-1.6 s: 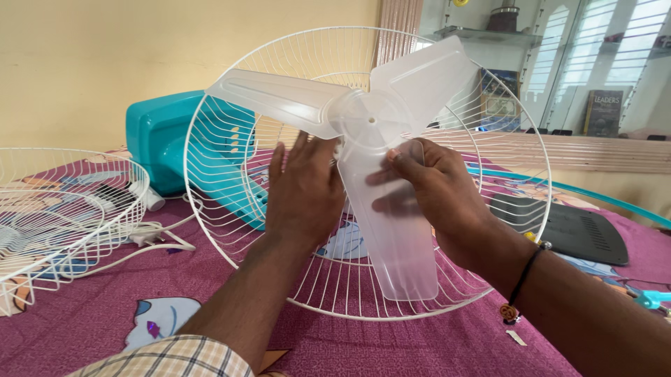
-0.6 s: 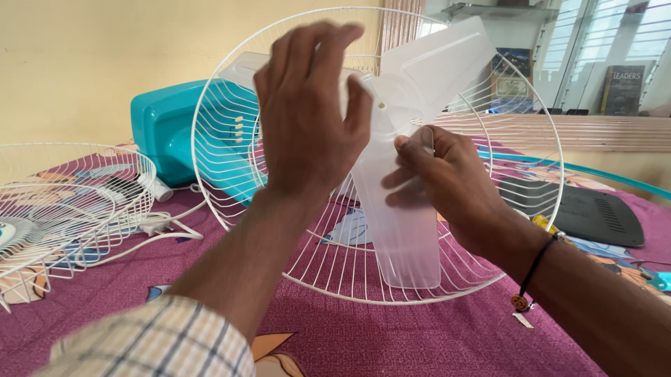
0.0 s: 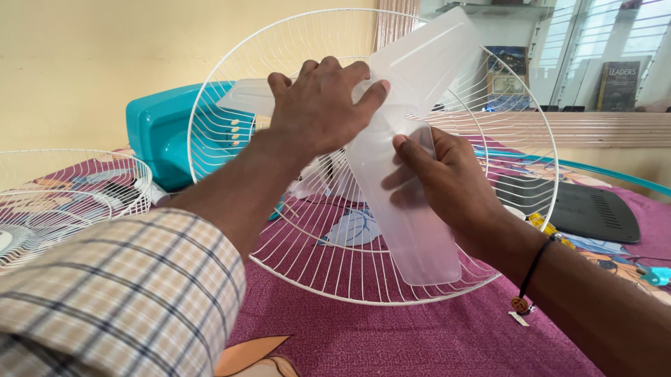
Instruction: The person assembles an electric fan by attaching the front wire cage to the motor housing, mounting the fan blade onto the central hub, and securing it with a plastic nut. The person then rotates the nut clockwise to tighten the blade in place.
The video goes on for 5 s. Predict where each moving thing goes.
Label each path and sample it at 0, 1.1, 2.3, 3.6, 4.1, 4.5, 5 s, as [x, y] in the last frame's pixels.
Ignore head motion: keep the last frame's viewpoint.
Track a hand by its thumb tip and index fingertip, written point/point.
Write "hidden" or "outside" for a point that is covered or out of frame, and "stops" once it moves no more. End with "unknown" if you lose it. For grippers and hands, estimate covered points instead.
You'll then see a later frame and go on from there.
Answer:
translucent three-blade fan propeller: [384, 107] [378, 112] [376, 111] [379, 112] [368, 113] stops
left hand: [383, 91]/[365, 83] [361, 91]/[364, 90] [349, 99]/[264, 64] [368, 112]/[275, 53] [354, 103]/[301, 71] [350, 102]/[325, 88] [353, 131]/[269, 93]
right hand: [401, 138]/[397, 164] [398, 143]/[403, 182] [401, 149]/[416, 173] [446, 98]/[465, 62] [387, 137]/[427, 116] [376, 144]/[425, 156] [373, 152]/[414, 174]

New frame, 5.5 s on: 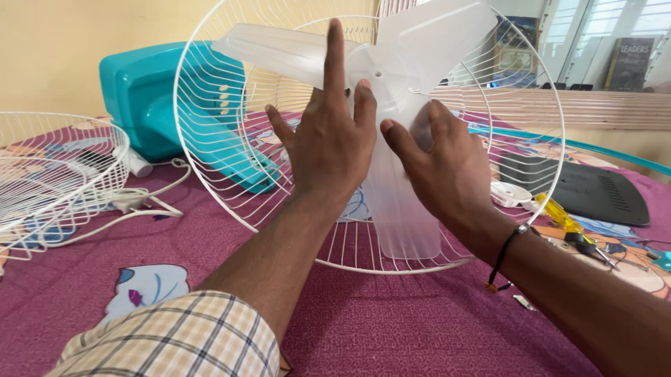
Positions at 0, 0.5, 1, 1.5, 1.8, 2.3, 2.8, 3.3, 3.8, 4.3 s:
translucent three-blade fan propeller: [379, 78] [380, 75] [373, 80] [375, 74] [385, 76] [399, 77] [403, 75] [397, 66] [392, 62] [387, 63]
left hand: [368, 86]/[318, 24] [369, 86]/[279, 23] [358, 93]/[254, 48] [328, 93]/[340, 86] [349, 116]/[352, 101] [376, 96]/[377, 51] [380, 109]/[370, 80] [376, 104]/[366, 86] [369, 102]/[365, 96] [363, 117]/[365, 85]
right hand: [385, 125]/[417, 140] [387, 132]/[410, 138] [436, 114]/[426, 129] [431, 108]/[441, 113] [444, 83]/[437, 97] [444, 86]/[429, 113] [445, 83]/[426, 108] [411, 105]/[437, 82] [403, 102]/[424, 58] [398, 97]/[417, 59]

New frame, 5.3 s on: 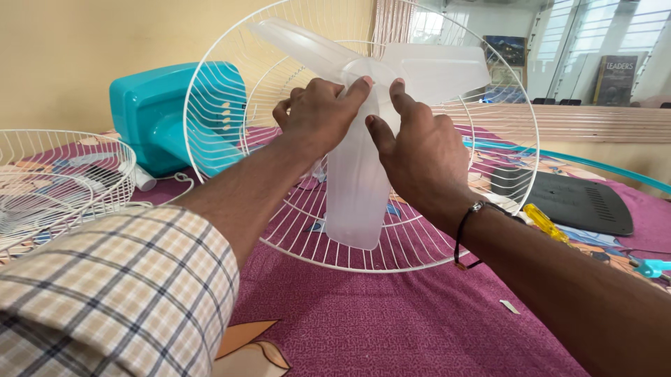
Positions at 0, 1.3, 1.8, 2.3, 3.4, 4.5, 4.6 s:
translucent three-blade fan propeller: [373, 84] [350, 86] [355, 90] [363, 96] [359, 100] [346, 95] [346, 95]
left hand: [370, 81]/[350, 118] [338, 82]/[315, 95] [346, 90]/[312, 95] [352, 96]/[326, 59] [356, 113]/[346, 90] [401, 155]/[406, 127] [405, 158]/[411, 133]
right hand: [370, 121]/[400, 83] [354, 155]/[361, 118] [394, 149]/[389, 148] [396, 173]/[396, 124] [418, 184]/[418, 149] [525, 164]/[506, 159] [560, 162]/[540, 158]

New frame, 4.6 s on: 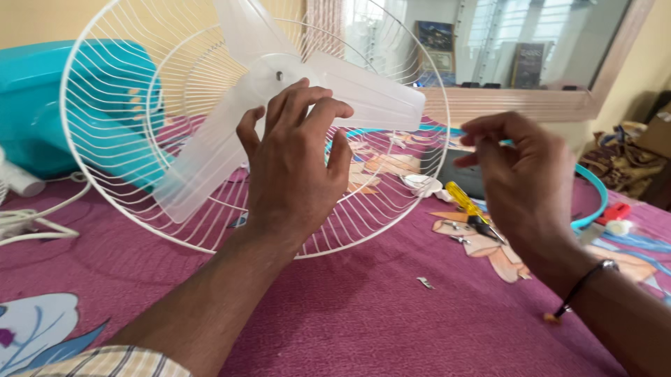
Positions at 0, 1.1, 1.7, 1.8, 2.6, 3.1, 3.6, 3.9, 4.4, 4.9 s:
round white plastic nut: [421, 184] [461, 157] [471, 80] [418, 70] [268, 73] [275, 73] [294, 82] [313, 80] [333, 80] [333, 80]
left hand: [340, 142]/[344, 115] [328, 138]/[319, 104] [256, 110]/[253, 84] [255, 102]/[255, 80] [258, 69]/[262, 73] [262, 71]/[267, 72] [288, 79]/[292, 79] [270, 71]/[281, 70] [264, 52]/[247, 22] [272, 80]/[226, 38]
right hand: [485, 140]/[467, 137] [468, 155]/[472, 158] [499, 81]/[491, 84] [452, 69]/[441, 75] [303, 55]/[292, 65] [312, 78]/[312, 46] [309, 105]/[315, 69] [326, 97]/[336, 75] [339, 94]/[354, 83] [345, 91]/[354, 86]

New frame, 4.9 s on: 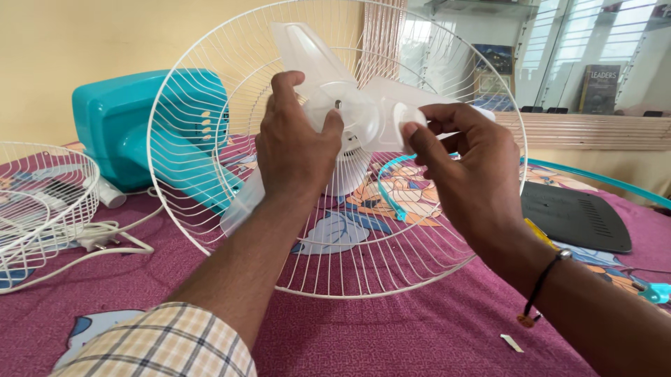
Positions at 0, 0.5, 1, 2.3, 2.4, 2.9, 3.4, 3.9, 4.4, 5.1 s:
translucent three-blade fan propeller: [340, 108] [352, 108] [344, 110] [340, 108] [340, 107] [343, 109] [345, 111] [344, 108] [359, 107] [359, 109]
round white plastic nut: [409, 124] [420, 116] [418, 123] [346, 105] [347, 104] [348, 103] [350, 105] [346, 102] [358, 99] [358, 101]
left hand: [336, 114]/[298, 78] [350, 123]/[317, 78] [344, 123]/[311, 88] [332, 126]/[293, 69] [332, 126]/[293, 70] [336, 125]/[310, 79] [354, 120]/[326, 92] [357, 115]/[305, 63] [373, 106]/[331, 74] [363, 117]/[322, 62]
right hand: [410, 128]/[418, 123] [440, 124]/[412, 130] [435, 120]/[416, 129] [343, 111]/[361, 92] [342, 111]/[361, 92] [357, 118]/[345, 85] [410, 136]/[428, 93] [388, 163]/[387, 137] [393, 169]/[387, 150] [394, 172]/[385, 154]

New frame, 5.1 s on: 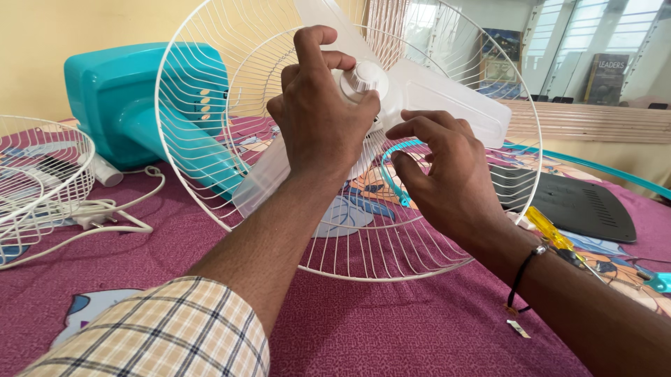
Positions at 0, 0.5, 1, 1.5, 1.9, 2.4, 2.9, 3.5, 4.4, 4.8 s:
left hand: [369, 98]/[328, 35] [371, 96]/[320, 35] [380, 94]/[321, 38] [371, 67]/[322, 27] [351, 82]/[324, 33] [367, 93]/[348, 49] [382, 83]/[350, 60] [369, 67]/[376, 22] [383, 90]/[365, 67] [361, 73]/[348, 6]
right hand: [401, 158]/[392, 138] [400, 159]/[393, 140] [400, 160]/[393, 140] [401, 158]/[394, 140] [401, 159]/[393, 142] [399, 160]/[392, 144] [396, 165]/[392, 144] [397, 166]/[394, 149] stops

